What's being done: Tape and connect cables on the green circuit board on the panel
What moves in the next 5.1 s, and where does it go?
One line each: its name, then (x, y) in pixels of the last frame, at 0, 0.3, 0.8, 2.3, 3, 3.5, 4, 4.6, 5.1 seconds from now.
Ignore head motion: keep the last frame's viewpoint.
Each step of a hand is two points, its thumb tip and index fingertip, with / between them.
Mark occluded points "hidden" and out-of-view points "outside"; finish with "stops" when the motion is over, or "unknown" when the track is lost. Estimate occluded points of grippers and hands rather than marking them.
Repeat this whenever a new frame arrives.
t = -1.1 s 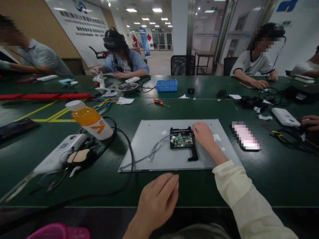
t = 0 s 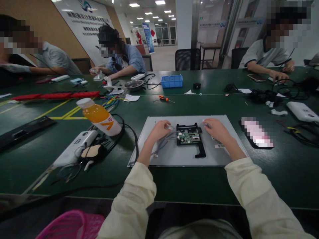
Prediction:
small white tape piece: (170, 127) (171, 128) (172, 127) (177, 126) hidden hidden hidden hidden hidden
small white tape piece: (203, 121) (204, 122) (204, 121) (203, 121) hidden hidden hidden (193, 126) (193, 126)
left hand: (170, 131)/(171, 126) (170, 129)/(171, 128) (172, 128)/(173, 128) (176, 130)/(178, 129) (179, 127)/(179, 122) (185, 141)/(184, 122) (185, 141)/(184, 123) (185, 141)/(184, 122) (186, 137)/(184, 120)
right hand: (206, 126)/(202, 123) (206, 124)/(204, 125) (206, 124)/(204, 125) (205, 125)/(204, 125) (203, 122)/(199, 122) (195, 128)/(191, 129) (195, 127)/(191, 128) (218, 128)/(214, 125) (220, 128)/(217, 125)

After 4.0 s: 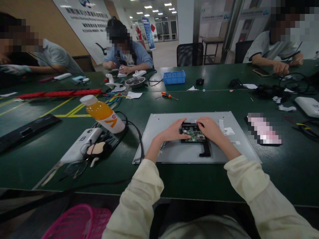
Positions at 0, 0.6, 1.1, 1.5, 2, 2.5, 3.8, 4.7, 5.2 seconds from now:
long white tape strip: (221, 125) (221, 126) (216, 128) (205, 144) (211, 144) (212, 144) (212, 143) (207, 145) (211, 144)
left hand: (190, 138)/(187, 119) (190, 138)/(188, 119) (190, 133)/(188, 116) (192, 125)/(196, 118) (206, 146)/(214, 145) (205, 147)/(211, 147) (205, 145)/(213, 142) (176, 124)/(177, 122) (180, 127)/(179, 125)
right hand: (199, 124)/(195, 124) (223, 124)/(219, 122) (225, 124)/(222, 121) (215, 142)/(213, 140) (216, 144)/(214, 142) (215, 143)/(213, 142) (214, 135)/(212, 137) (212, 147)/(209, 142) (212, 145)/(210, 142)

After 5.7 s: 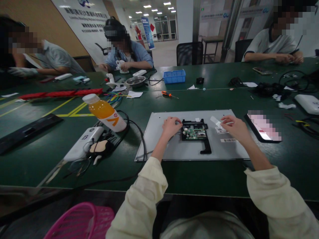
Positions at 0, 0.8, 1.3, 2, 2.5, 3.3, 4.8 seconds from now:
small white tape piece: (198, 119) (198, 119) (198, 119) (198, 119) (203, 118) (210, 117) (209, 118)
left hand: (181, 125)/(180, 123) (177, 121)/(178, 122) (175, 122)/(177, 121) (188, 124)/(189, 119) (188, 125)/(189, 120) (186, 120)/(184, 115) (188, 123)/(187, 117)
right hand: (220, 124)/(220, 121) (220, 125)/(218, 122) (218, 128)/(216, 121) (202, 122)/(198, 119) (201, 118)/(198, 119) (214, 121)/(209, 117) (213, 120)/(209, 121)

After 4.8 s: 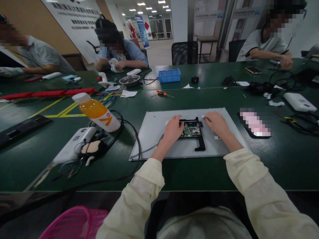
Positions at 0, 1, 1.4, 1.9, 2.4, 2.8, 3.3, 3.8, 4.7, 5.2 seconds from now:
small white tape piece: (203, 116) (191, 118) hidden hidden hidden hidden hidden hidden (188, 118) (188, 118)
left hand: (182, 122)/(182, 116) (181, 123)/(183, 117) (181, 123)/(182, 116) (181, 123)/(181, 115) (170, 120)/(172, 114) (171, 124)/(170, 119) (168, 125)/(171, 123) (165, 123)/(166, 119) (169, 122)/(170, 123) (171, 122)/(174, 121)
right hand: (207, 118)/(203, 119) (195, 120)/(191, 121) (194, 121)/(189, 121) (193, 120)/(189, 121) (195, 118)/(191, 118) (207, 118)/(203, 117) (206, 120)/(203, 120) (206, 119)/(202, 118) (194, 121)/(190, 121) (194, 121)/(190, 121)

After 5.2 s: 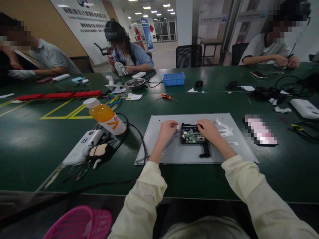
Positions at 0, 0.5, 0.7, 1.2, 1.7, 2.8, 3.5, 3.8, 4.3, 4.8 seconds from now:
left hand: (176, 126)/(179, 125) (179, 125)/(180, 124) (180, 124)/(180, 123) (182, 126)/(181, 125) (181, 127)/(181, 126) (182, 126)/(181, 127) (182, 124)/(180, 127) (180, 123)/(180, 127) (186, 135)/(187, 135) (104, 217)/(110, 212)
right hand: (199, 126)/(195, 126) (199, 126)/(195, 126) (199, 125)/(194, 126) (199, 126)/(194, 126) (199, 125)/(194, 125) (199, 125)/(195, 125) (198, 125)/(194, 125) (199, 125)/(194, 125) (201, 125)/(196, 123) (205, 128)/(198, 127)

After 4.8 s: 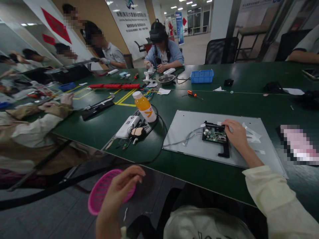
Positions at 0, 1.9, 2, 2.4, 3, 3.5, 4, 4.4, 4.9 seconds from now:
right hand: (227, 127)/(220, 125) (222, 123)/(216, 123) stops

